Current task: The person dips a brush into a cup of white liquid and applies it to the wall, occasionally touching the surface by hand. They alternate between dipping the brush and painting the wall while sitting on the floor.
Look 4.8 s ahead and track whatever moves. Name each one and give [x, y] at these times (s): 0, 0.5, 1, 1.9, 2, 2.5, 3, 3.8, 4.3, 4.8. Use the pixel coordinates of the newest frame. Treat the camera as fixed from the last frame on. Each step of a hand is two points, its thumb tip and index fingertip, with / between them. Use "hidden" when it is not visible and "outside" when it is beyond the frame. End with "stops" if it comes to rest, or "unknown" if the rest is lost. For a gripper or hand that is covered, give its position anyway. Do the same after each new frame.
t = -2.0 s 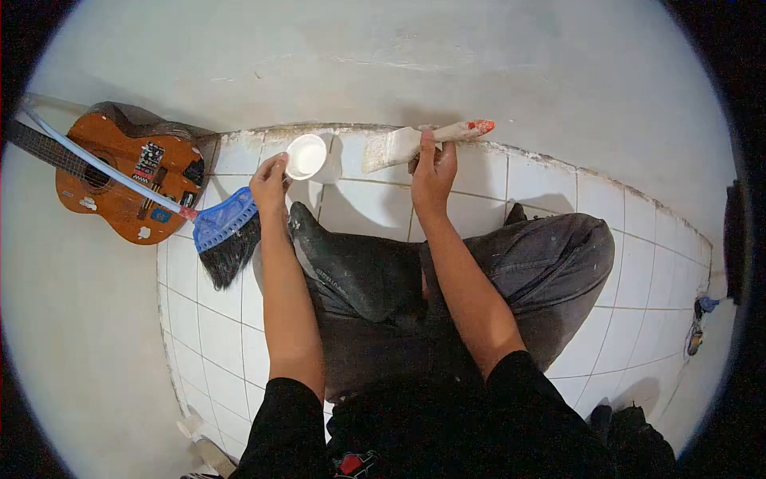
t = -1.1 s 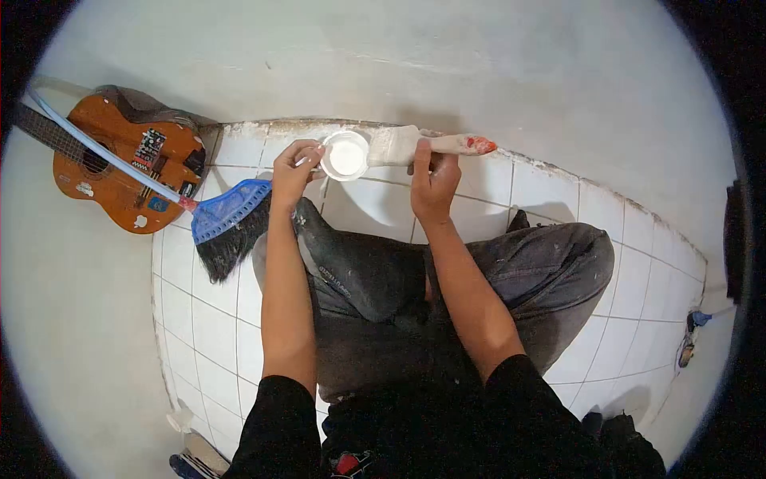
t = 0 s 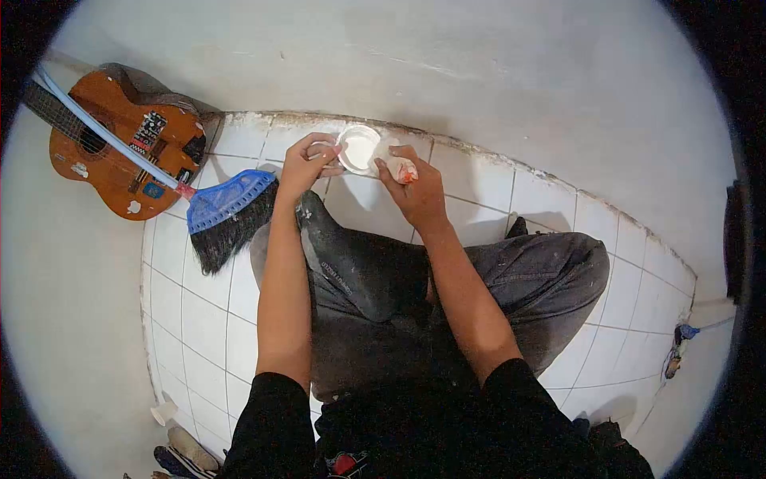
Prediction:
small white paint cup: [359, 148] [346, 143] [352, 146] [345, 140] [344, 140] [333, 141] [326, 143] [316, 140] [314, 141] [303, 141]
paintbrush with red-tipped handle: [396, 163] [427, 148] [420, 147] [413, 147] [417, 149] [416, 145] [398, 160] [397, 159] [407, 157] [375, 163]
left hand: [338, 148]/[335, 142] [324, 139]/[320, 133] [327, 144]/[325, 137] [325, 141]/[323, 134] [321, 139]/[318, 134] [309, 139]/[309, 136] [303, 139]/[304, 138] [291, 139]/[293, 137] [294, 138]/[289, 135] [274, 139]/[275, 137]
right hand: [378, 164]/[392, 151] [449, 140]/[440, 149] [418, 143]/[419, 144] [402, 151]/[402, 146] [420, 142]/[416, 144] [430, 144]/[418, 141] [402, 156]/[393, 143] [392, 166]/[395, 149] [409, 149]/[405, 153] [378, 155]/[386, 154]

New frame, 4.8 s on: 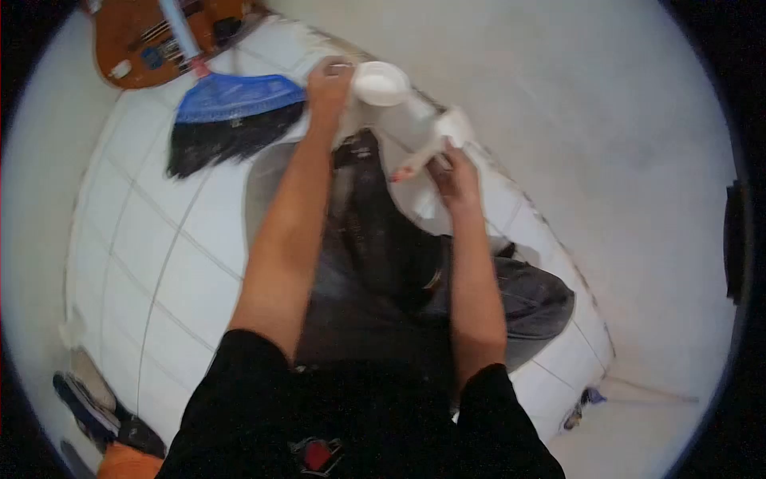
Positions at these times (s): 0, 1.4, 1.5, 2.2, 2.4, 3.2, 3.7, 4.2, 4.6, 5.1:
small white paint cup: [379, 84] [383, 87] [383, 87] [383, 86] [384, 87] [385, 86] [385, 86] [386, 87] [392, 90] [401, 96]
paintbrush with red-tipped handle: [433, 144] [451, 130] [452, 128] [457, 132] [470, 127] [470, 120] [444, 134] [456, 137] [460, 142] [483, 140]
left hand: [353, 64]/[350, 62] [354, 63]/[353, 62] [354, 64]/[352, 63] [353, 65]/[351, 65] [357, 63]/[353, 63] [359, 65]/[357, 65] [360, 66]/[359, 63] [363, 70]/[361, 68] [374, 72]/[370, 71] [388, 74]/[384, 73]
right hand: [447, 140]/[444, 141] [461, 129]/[464, 123] [461, 126]/[463, 121] [472, 127]/[475, 123] [478, 127]/[488, 127] [478, 121]/[482, 118] [457, 124]/[459, 131] [466, 121]/[488, 109] [470, 133]/[468, 116] [460, 124]/[481, 110]

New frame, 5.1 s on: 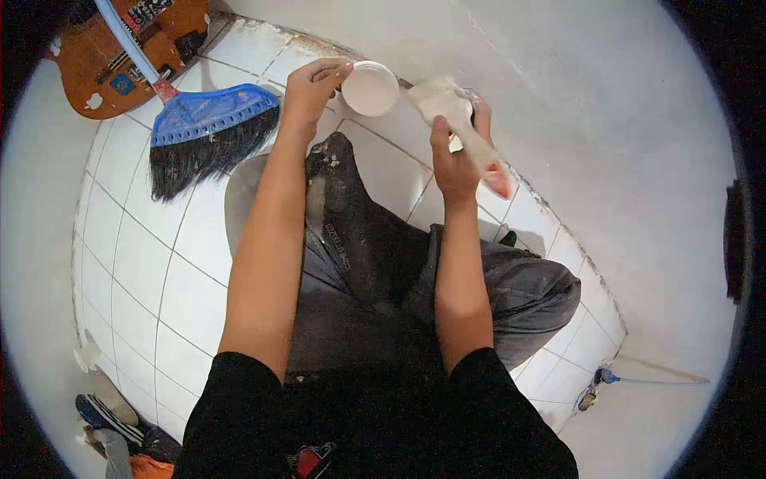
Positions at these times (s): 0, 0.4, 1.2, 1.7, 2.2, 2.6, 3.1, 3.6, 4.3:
small white paint cup: [370, 89] [377, 95] [381, 101] [353, 79] [361, 87] [378, 103] stops
paintbrush with red-tipped handle: [461, 128] [452, 126] [454, 116] [467, 116] [475, 120] [489, 124] [447, 101] [469, 108] [485, 129]
left hand: [350, 67]/[348, 66] [360, 72]/[361, 70] [369, 78]/[368, 74] [329, 62]/[331, 60] [341, 63]/[342, 72] [366, 72]/[369, 84] [363, 70]/[370, 86] [338, 63]/[360, 69] [368, 137]/[368, 101]
right hand: [432, 114]/[456, 95] [434, 115]/[448, 94] [444, 107]/[446, 94] [457, 110]/[458, 96] [470, 110]/[470, 97] [490, 116]/[486, 102] [439, 93]/[446, 75] [469, 103]/[474, 82] [483, 123]/[478, 106]

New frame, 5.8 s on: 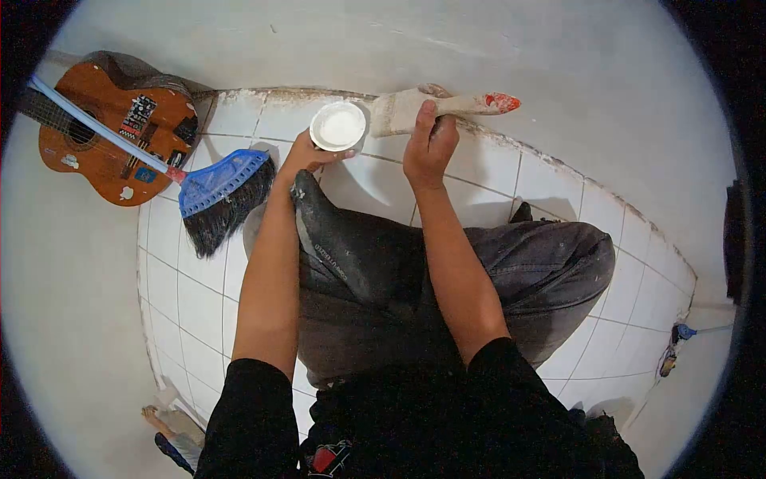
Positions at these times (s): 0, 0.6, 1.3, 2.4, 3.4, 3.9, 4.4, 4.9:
left hand: [347, 153]/[342, 128] [339, 151]/[334, 131] [347, 151]/[338, 125] [346, 152]/[333, 111] [340, 149]/[331, 124] [340, 152]/[334, 129] [351, 155]/[340, 119] [355, 152]/[341, 116]

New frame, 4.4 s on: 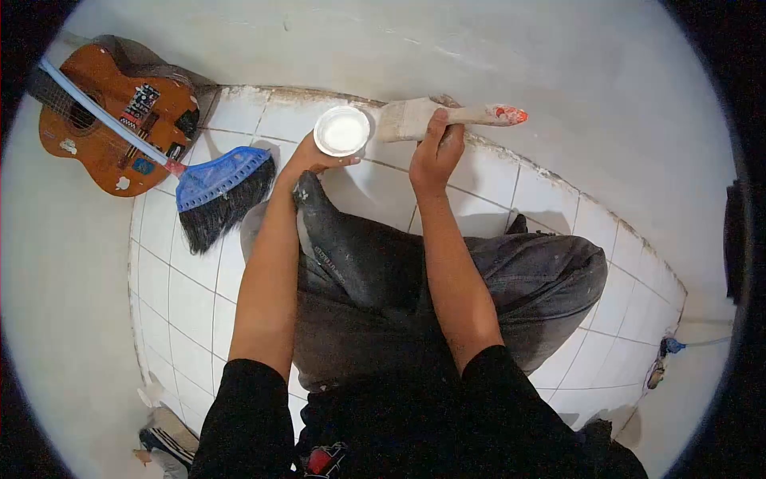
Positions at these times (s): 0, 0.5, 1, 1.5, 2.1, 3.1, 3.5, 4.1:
paintbrush with red-tipped handle: [448, 117] [447, 117] [433, 118] [433, 115] [433, 116] [413, 118] [382, 115] [390, 117]
left hand: [354, 160]/[345, 123] [359, 158]/[347, 120] [358, 154]/[345, 114] [351, 150]/[344, 119] [343, 150]/[340, 132] [366, 167]/[356, 111] stops
right hand: [440, 111]/[430, 120] [439, 110]/[429, 120] [428, 112]/[425, 103] [416, 113]/[417, 108] [419, 111]/[418, 111] [385, 123]/[394, 119] [359, 127]/[374, 116] [367, 123]/[378, 121]

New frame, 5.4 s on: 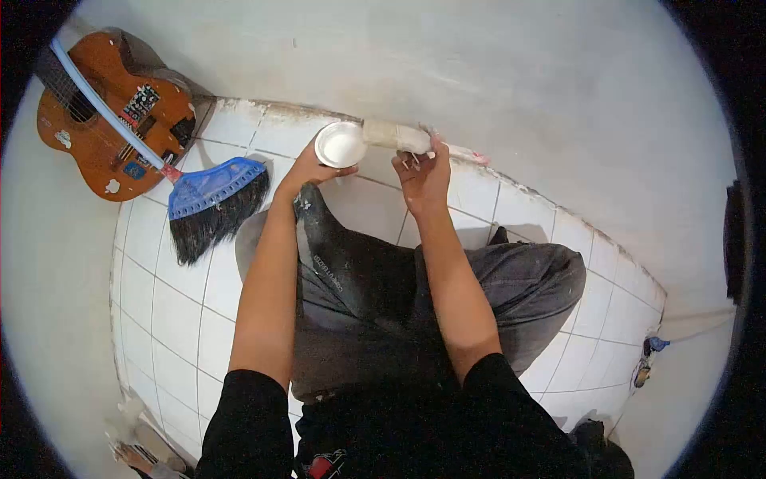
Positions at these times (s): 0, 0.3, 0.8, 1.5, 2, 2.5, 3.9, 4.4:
small white paint cup: [340, 145] [342, 148] [335, 143] [324, 135] [325, 136] [323, 140] [326, 139] [330, 136]
paintbrush with red-tipped handle: [421, 143] [443, 186] [429, 188] [410, 171] [418, 152] [422, 147] [399, 160] [398, 159]
left hand: [356, 171]/[343, 128] [355, 173]/[343, 130] [349, 167]/[336, 130] [341, 155]/[322, 122] [341, 157]/[324, 123] [337, 162]/[323, 138] [339, 158]/[327, 134] [342, 156]/[327, 133]
right hand: [435, 137]/[420, 132] [444, 189]/[437, 163] [434, 187]/[445, 164] [413, 152]/[420, 155] [421, 140]/[424, 141] [422, 135]/[426, 136] [394, 151]/[401, 144] [395, 152]/[402, 148]

